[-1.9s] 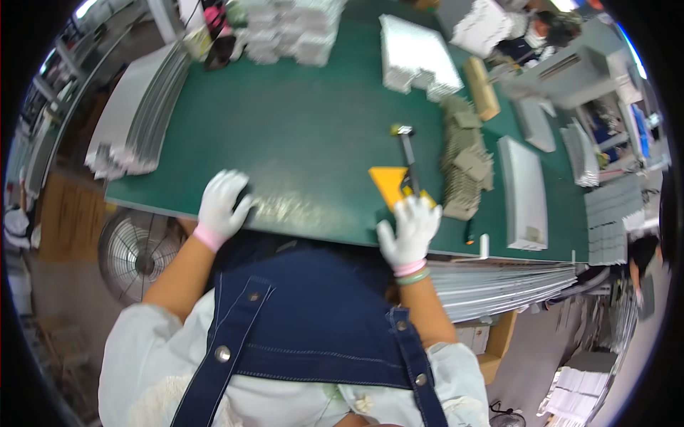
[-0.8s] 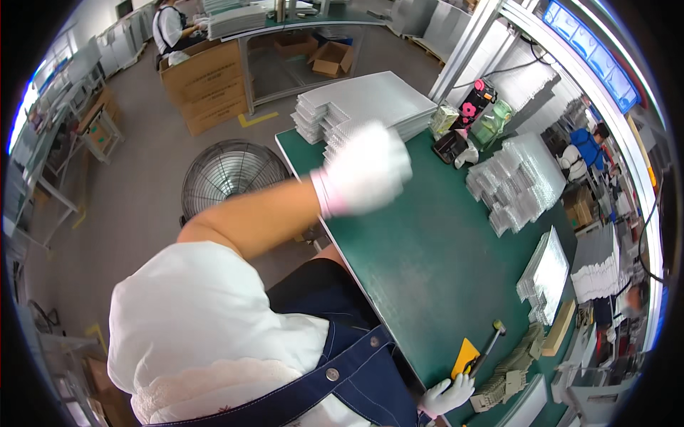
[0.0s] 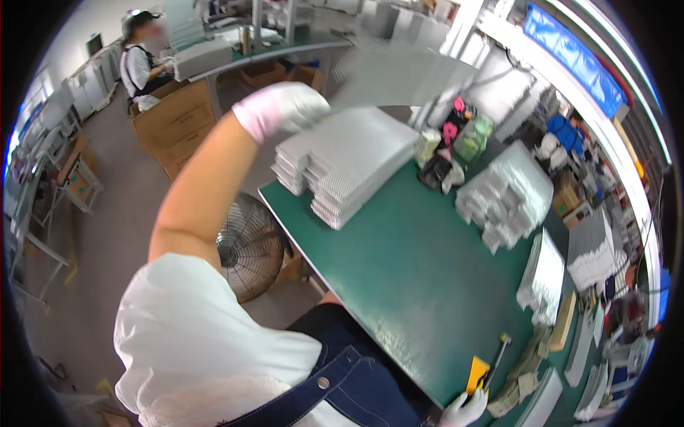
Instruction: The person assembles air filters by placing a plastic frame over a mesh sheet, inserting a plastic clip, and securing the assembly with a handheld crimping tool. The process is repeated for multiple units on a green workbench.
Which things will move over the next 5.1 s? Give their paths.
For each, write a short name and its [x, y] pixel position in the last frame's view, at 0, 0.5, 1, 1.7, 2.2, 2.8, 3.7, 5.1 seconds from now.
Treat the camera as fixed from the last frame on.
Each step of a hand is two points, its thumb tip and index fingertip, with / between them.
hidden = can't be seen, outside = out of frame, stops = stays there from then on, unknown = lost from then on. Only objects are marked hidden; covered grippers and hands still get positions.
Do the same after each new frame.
fine silver mesh sheet: [398, 75] [447, 310] [446, 311] [446, 311] [446, 311] [446, 311] hidden hidden
coarse silver mesh sheet: [515, 181] [515, 181] [519, 179] [544, 159] [562, 168] [465, 312] [454, 315] [450, 314]
left hand: [328, 108]/[320, 117] [418, 330]/[403, 314] [489, 167]/[491, 167] [541, 145]/[545, 129] [548, 159]/[554, 145] [441, 310]/[437, 286] [425, 317]/[422, 297] [441, 316]/[449, 295]
right hand: [467, 396]/[481, 391] [429, 355]/[450, 337] [538, 203]/[545, 200] [573, 195]/[566, 193] [578, 211]/[582, 205] [464, 358]/[475, 357] [450, 359]/[466, 359] [495, 315]/[491, 319]

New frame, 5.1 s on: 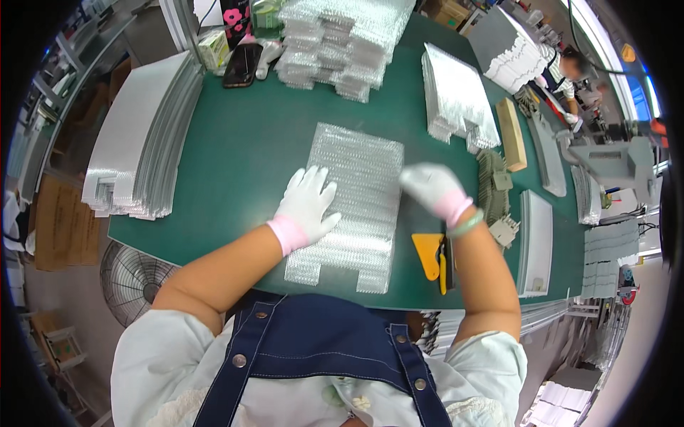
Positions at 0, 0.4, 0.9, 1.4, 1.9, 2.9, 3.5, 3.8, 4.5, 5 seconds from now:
shiny silver mesh sheet: [462, 92] [462, 92] [455, 78] [458, 79] [476, 16] [350, 205] [347, 204] [348, 206] [346, 211] [348, 237]
left hand: [336, 215]/[332, 184] [336, 218]/[331, 187] [327, 211]/[328, 186] [325, 215]/[330, 192] [325, 213]/[328, 183] [325, 226]/[293, 199] [319, 220]/[291, 209] [317, 221]/[287, 208] [314, 293]/[312, 268] [310, 304]/[303, 293]
right hand: [405, 177]/[406, 180] [450, 107]/[466, 104] [455, 96]/[462, 93] [452, 102]/[454, 101] [508, 114]/[524, 85] [374, 255]/[406, 234] [375, 247]/[399, 231] [374, 248]/[402, 234] [342, 296]/[364, 275] [494, 228]/[505, 204]

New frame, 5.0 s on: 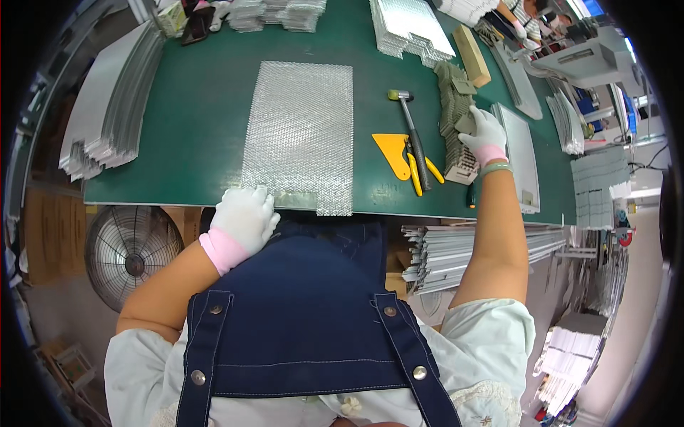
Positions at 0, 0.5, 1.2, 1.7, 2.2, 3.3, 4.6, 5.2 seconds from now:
shiny silver mesh sheet: [300, 133] [289, 145] [288, 147] [284, 145] [284, 145] [287, 142] [285, 137] [286, 144]
gray-green plastic clip: [467, 125] [370, 228] [303, 221] [300, 219] [295, 216] [288, 223] stops
left hand: [273, 217]/[265, 206] [263, 207]/[271, 233] [267, 208]/[276, 211] [275, 218]/[281, 219] [281, 229]/[286, 228] [272, 224]/[275, 230] stops
right hand: [465, 134]/[472, 109] [380, 211]/[378, 193] [317, 231]/[309, 225] [315, 228]/[311, 226] [313, 226]/[308, 226] [334, 210]/[324, 213] [311, 201]/[341, 181] [328, 219]/[310, 222]

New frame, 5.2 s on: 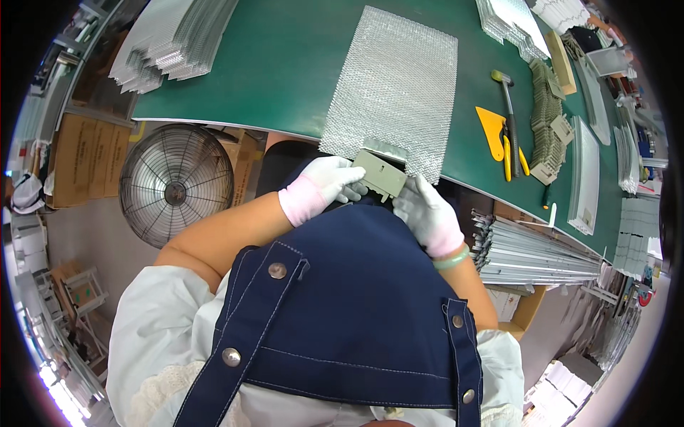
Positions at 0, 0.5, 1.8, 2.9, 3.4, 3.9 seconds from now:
shiny silver mesh sheet: [393, 90] [393, 90] [394, 90] [412, 89] [411, 95] [412, 97]
gray-green plastic clip: [378, 174] [379, 174] [379, 174] [401, 161] [409, 173] [410, 175]
left hand: [362, 171]/[360, 178] [358, 170]/[361, 178] [373, 173]/[381, 172] [399, 127]/[420, 101] [406, 145]/[423, 113] [424, 159]/[439, 120]
right hand: [420, 178]/[395, 178] [418, 171]/[400, 164] [418, 175]/[402, 172] [404, 163]/[384, 163] [409, 170]/[397, 172] [415, 171]/[397, 170]

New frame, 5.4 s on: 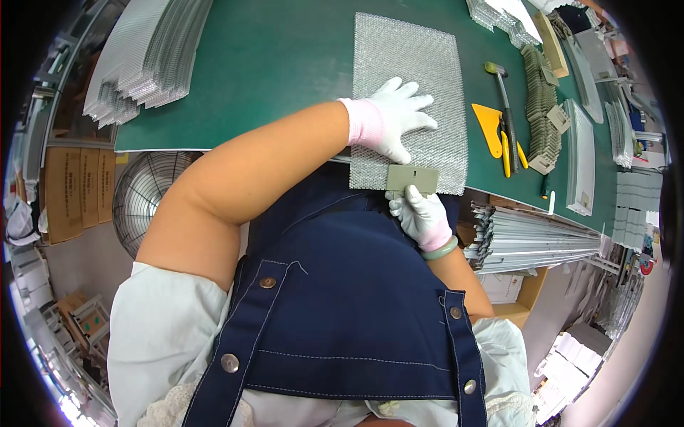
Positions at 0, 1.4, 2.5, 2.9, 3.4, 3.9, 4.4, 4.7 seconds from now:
shiny silver mesh sheet: [408, 99] [428, 99] [392, 117] stops
gray-green plastic clip: [413, 179] [385, 199] stops
bendable silver frame strip: hidden hidden [413, 272] [405, 223] [372, 235] [367, 234] stops
left hand: [401, 159]/[433, 124] [381, 191]/[418, 149] [339, 6]/[337, 74] [361, 153]/[358, 127] [334, 188]/[318, 194] [321, 189]/[316, 189] [316, 185]/[324, 172] [314, 184]/[324, 171]
right hand: [412, 184]/[397, 176] [477, 202]/[478, 203] [571, 268]/[570, 247] [480, 166]/[488, 146] [435, 195]/[453, 171] [434, 203]/[430, 204] [425, 208]/[421, 208] [425, 208]/[421, 214]

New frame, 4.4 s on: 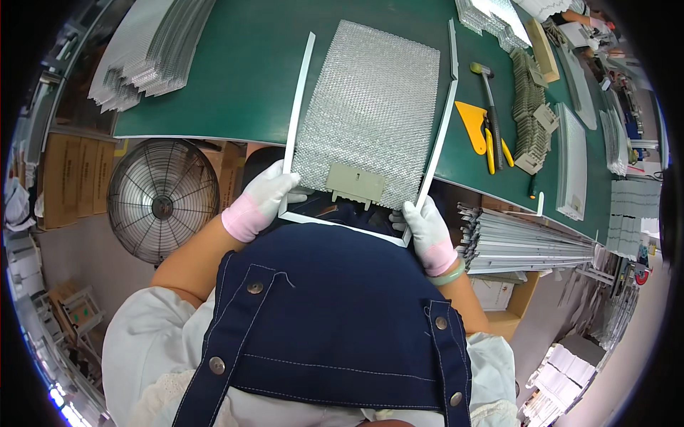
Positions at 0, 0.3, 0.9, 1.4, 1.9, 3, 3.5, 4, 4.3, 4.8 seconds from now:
shiny silver mesh sheet: [370, 110] [370, 110] [370, 110] [370, 110] [370, 104] [367, 99] [364, 100] [365, 101] [368, 107] [355, 115]
gray-green plastic clip: [356, 183] [356, 183] [356, 183] [356, 183] [359, 175] [361, 168] [359, 170] [357, 171] [355, 175] [345, 188]
bendable silver frame strip: [344, 227] [343, 228] [343, 227] [346, 226] [348, 219] [352, 209] [356, 210] [349, 209] stops
left hand: [297, 174]/[307, 164] [295, 174]/[306, 163] [296, 174]/[307, 166] [296, 176]/[305, 168] [302, 161]/[306, 160] [309, 156]/[317, 146] [311, 157]/[316, 148] [312, 155]/[318, 148] [307, 151]/[316, 145] [312, 159]/[320, 145]
right hand: [405, 201]/[401, 203] [405, 202]/[401, 208] [402, 206]/[401, 211] [407, 206]/[402, 209] [408, 194]/[406, 195] [423, 177]/[414, 174] [420, 178]/[416, 173] [414, 178]/[408, 166] [417, 178]/[411, 172] [408, 181]/[403, 175]

